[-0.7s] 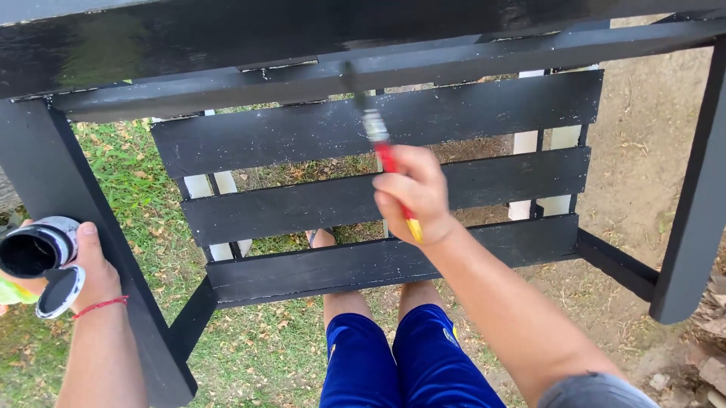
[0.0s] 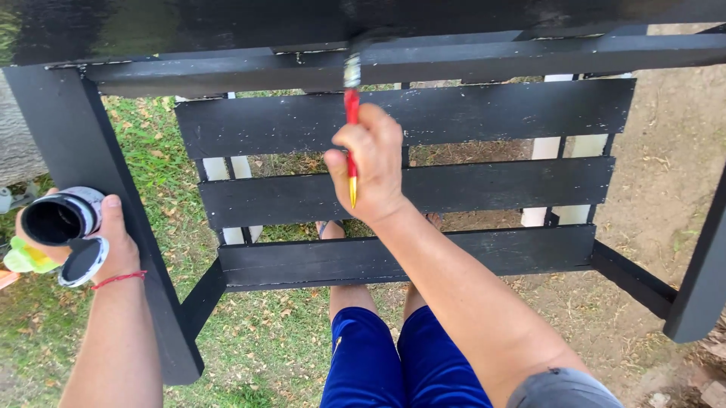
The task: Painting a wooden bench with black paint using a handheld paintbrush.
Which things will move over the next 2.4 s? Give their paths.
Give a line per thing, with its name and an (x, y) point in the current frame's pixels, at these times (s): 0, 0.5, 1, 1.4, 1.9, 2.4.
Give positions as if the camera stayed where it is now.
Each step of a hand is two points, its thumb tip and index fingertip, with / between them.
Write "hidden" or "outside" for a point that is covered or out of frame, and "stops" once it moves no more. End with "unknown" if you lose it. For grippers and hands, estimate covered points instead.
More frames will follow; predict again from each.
red-handled paintbrush: (353, 117) (497, 99) (329, 112) (486, 97) (283, 127) (537, 119)
left hand: (123, 190)/(44, 199) (100, 202)/(36, 206) (139, 209)/(91, 214) (150, 205)/(103, 211) (114, 197)/(41, 202) (109, 197)/(32, 203)
right hand: (333, 156)/(341, 140) (477, 117)/(476, 117) (317, 143)/(321, 145) (464, 128)/(463, 127) (255, 173)/(274, 162) (501, 152)/(508, 154)

